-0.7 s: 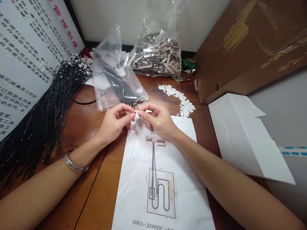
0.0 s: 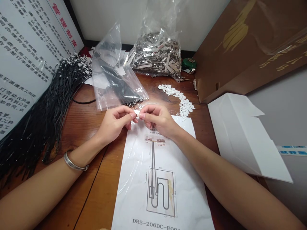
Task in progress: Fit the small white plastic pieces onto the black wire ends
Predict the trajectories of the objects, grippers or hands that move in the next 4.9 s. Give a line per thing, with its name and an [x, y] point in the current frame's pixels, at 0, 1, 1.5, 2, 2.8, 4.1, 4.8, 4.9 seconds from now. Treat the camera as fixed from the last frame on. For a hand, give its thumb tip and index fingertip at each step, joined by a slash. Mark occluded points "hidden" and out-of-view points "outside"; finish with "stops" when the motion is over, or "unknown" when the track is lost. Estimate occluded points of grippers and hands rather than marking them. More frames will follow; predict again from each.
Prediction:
thin black wire: [99, 170] [107, 169] [104, 170] [100, 172] [96, 172] stops
left hand: [138, 115]/[136, 118] [143, 123]/[136, 125] [142, 122]/[134, 124] [141, 120]/[134, 124] [139, 124]/[134, 125] [140, 119]/[135, 122] [141, 118]/[140, 118] [139, 119]/[141, 118]
right hand: [138, 115]/[141, 118] [139, 118]/[141, 122] [138, 118]/[142, 122] [137, 119]/[141, 125] [138, 121]/[144, 127] [139, 118]/[142, 123] [139, 114]/[145, 120] [139, 115]/[144, 120]

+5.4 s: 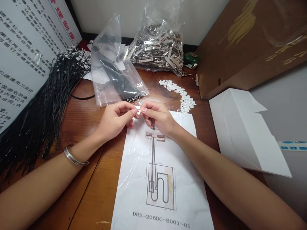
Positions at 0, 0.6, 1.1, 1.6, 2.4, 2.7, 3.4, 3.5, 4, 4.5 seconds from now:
left hand: [142, 111]/[138, 113] [142, 110]/[136, 112] [142, 110]/[136, 113] [138, 112]/[138, 112] [139, 114]/[140, 113] [139, 115]/[139, 114] [141, 113]/[137, 119] [141, 113]/[136, 119] [140, 113]/[133, 122] [144, 112]/[137, 118]

